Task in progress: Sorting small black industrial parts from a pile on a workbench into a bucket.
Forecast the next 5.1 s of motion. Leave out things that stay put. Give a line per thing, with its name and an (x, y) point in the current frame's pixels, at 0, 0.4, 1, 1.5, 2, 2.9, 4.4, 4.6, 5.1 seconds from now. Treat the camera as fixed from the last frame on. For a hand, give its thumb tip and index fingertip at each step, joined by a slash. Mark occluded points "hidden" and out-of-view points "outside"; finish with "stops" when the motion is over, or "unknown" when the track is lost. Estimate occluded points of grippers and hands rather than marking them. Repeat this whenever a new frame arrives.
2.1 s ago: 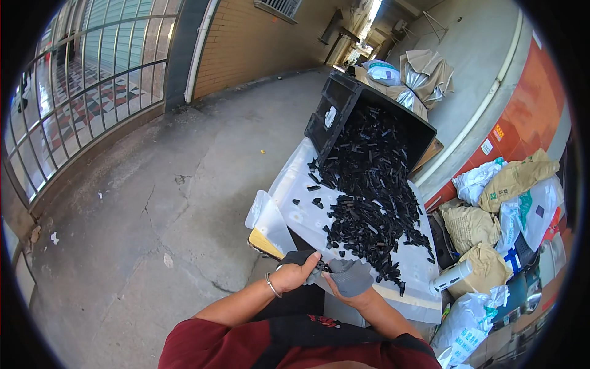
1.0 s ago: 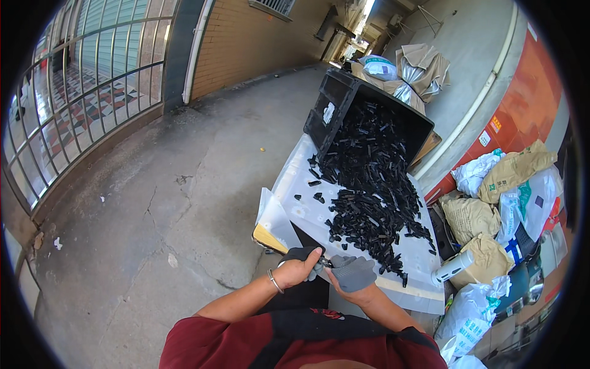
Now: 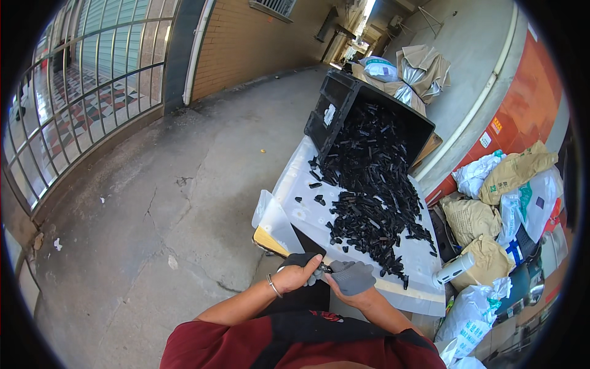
black plastic clip part: (325, 268) (328, 270) (368, 274) (388, 292) hidden hidden hidden hidden hidden
black plastic clip part: hidden hidden hidden (418, 283) (401, 279) (380, 298) hidden hidden hidden
left hand: (319, 256)/(316, 267) (322, 255)/(320, 265) (355, 251)/(349, 267) (392, 282)/(379, 290) (373, 278)/(366, 271) (377, 296)/(373, 283) (381, 294)/(369, 282) (392, 285)/(372, 284) (368, 280)/(367, 284)
right hand: (328, 275)/(335, 273) (331, 277)/(337, 275) (369, 282)/(373, 275) (386, 297)/(389, 293) (402, 291)/(401, 285) (381, 302)/(381, 293) (395, 281)/(396, 280) (383, 289)/(383, 287) (388, 275)/(389, 271)

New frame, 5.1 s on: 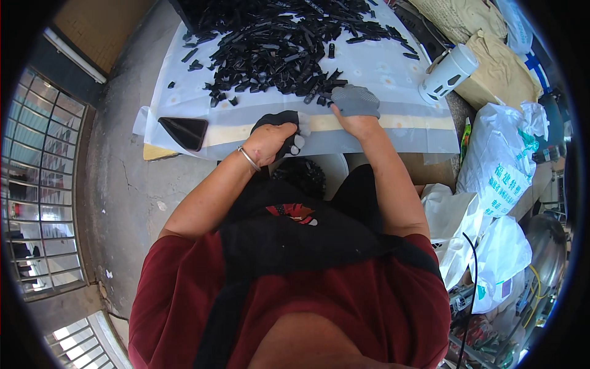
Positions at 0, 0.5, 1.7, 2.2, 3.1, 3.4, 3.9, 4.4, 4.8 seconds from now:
black plastic clip part: (330, 101) (313, 128) (307, 141) (308, 145) (301, 151) hidden hidden hidden hidden
black plastic clip part: hidden hidden hidden hidden hidden hidden (342, 101) (323, 119) (305, 154)
left hand: (296, 124)/(302, 128) (307, 125)/(302, 140) (299, 135)/(306, 143) (288, 123)/(287, 134) (299, 140)/(295, 140) (283, 144)/(286, 156) (292, 152)/(291, 152) (292, 156)/(288, 135) (290, 149)/(289, 145)
right hand: (337, 102)/(339, 97) (309, 133)/(312, 120) (311, 145)/(311, 139) (315, 156)/(318, 143) (302, 154)/(305, 147) (342, 102)/(344, 96) (350, 106)/(352, 106) (328, 130)/(328, 124) (300, 162)/(300, 150)

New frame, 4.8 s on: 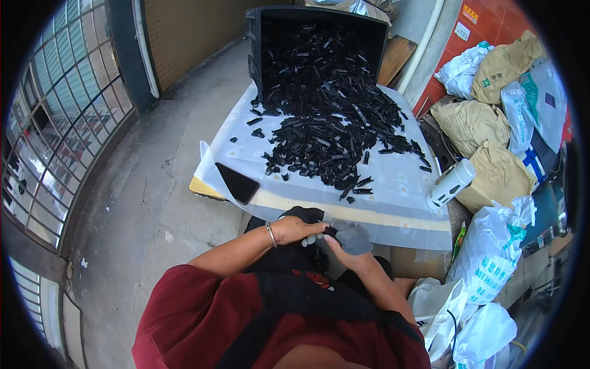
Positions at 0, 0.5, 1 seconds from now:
left hand: (319, 225)/(315, 223) (317, 211)/(314, 222) (323, 231)/(315, 235)
right hand: (326, 236)/(328, 227) (336, 237)/(341, 231) (329, 241)/(334, 233)

